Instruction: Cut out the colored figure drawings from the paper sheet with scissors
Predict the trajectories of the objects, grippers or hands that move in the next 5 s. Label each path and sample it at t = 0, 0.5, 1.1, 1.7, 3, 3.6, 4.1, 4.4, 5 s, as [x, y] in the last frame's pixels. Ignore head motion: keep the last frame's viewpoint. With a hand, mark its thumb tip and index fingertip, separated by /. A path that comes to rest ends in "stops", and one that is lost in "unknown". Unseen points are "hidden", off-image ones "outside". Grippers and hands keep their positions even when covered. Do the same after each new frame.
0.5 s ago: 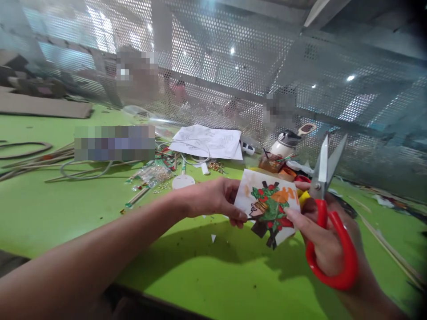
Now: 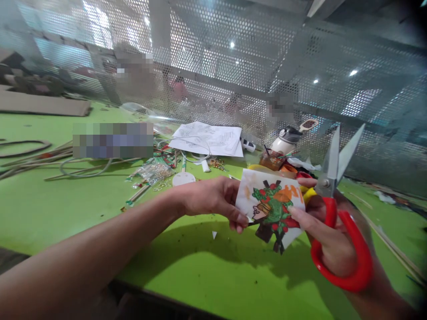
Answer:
paper with colored figure drawing: [270, 206] [271, 206] [270, 208] [272, 204] [277, 197] [277, 198] [274, 197] [271, 192] [257, 196]
red and yellow handled scissors: [332, 204] [328, 203] [328, 204] [326, 203] [327, 198] [329, 201] [330, 202] [327, 201] [316, 194]
left hand: [252, 227]/[255, 219] [252, 228]/[250, 223] [253, 234]/[257, 227] [256, 235]/[255, 216] [252, 204]/[249, 203] [253, 207]/[249, 209] [255, 191]/[248, 182] [254, 203]/[253, 201] [257, 203]/[263, 206]
right hand: [292, 208]/[297, 185] [293, 207]/[301, 177] [293, 209]/[300, 181] [293, 205]/[298, 183] [294, 197]/[300, 181] [296, 200]/[305, 180] [295, 200]/[306, 178] [294, 199]/[303, 179] [286, 199]/[289, 174]

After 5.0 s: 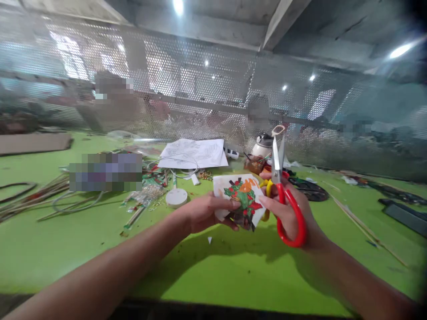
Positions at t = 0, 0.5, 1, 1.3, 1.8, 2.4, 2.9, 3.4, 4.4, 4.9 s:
paper with colored figure drawing: [239, 198] [229, 179] [196, 161] [196, 162] [200, 167] [201, 167] [192, 165] [197, 168] [201, 170] [202, 171]
red and yellow handled scissors: [280, 188] [270, 172] [245, 207] [239, 211] [240, 213] [240, 214] [236, 210] [237, 212] [240, 212] [241, 211]
left hand: [239, 204]/[244, 206] [233, 187]/[235, 188] [200, 167]/[204, 169] [203, 169]/[206, 171] [208, 172]/[211, 175] [208, 171]/[210, 170] [200, 170]/[201, 169] [204, 174]/[207, 172] [207, 176]/[210, 177] [208, 177]/[211, 177]
right hand: [260, 197]/[260, 176] [250, 177]/[253, 157] [238, 207]/[230, 199] [237, 223]/[226, 207] [234, 223]/[225, 210] [232, 219]/[226, 211] [233, 214]/[223, 208] [233, 212]/[223, 208] [237, 209]/[227, 208] [237, 210]/[227, 209]

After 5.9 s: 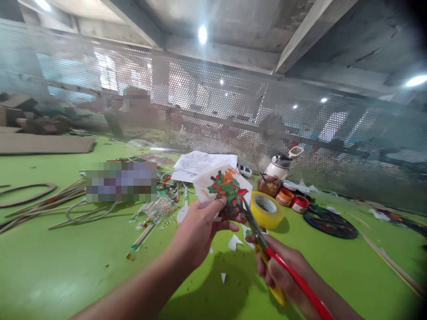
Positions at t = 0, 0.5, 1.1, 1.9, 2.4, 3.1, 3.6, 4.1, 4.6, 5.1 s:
left hand: [231, 197]/[236, 201] [237, 202]/[241, 205] [237, 206]/[238, 208] [238, 206]/[238, 212] [236, 206]/[238, 213] [244, 218]/[240, 213] stops
right hand: [270, 252]/[245, 244] [269, 264]/[248, 251] [272, 261]/[251, 246] [269, 261]/[252, 248] [270, 263]/[251, 250] [262, 262]/[248, 243] stops

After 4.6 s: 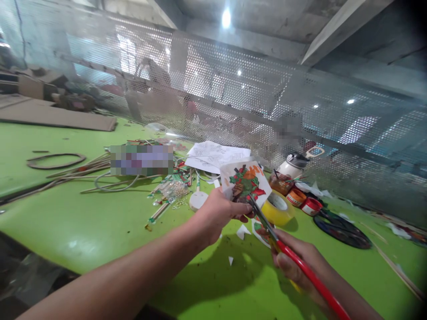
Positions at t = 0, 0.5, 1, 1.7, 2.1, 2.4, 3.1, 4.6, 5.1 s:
left hand: [256, 210]/[252, 205] [259, 211]/[252, 203] [256, 210]/[251, 204] [256, 210]/[253, 202] [256, 209]/[254, 202] [256, 209]/[254, 202] [258, 209]/[253, 202] [252, 195]/[247, 193] [255, 196]/[251, 190]

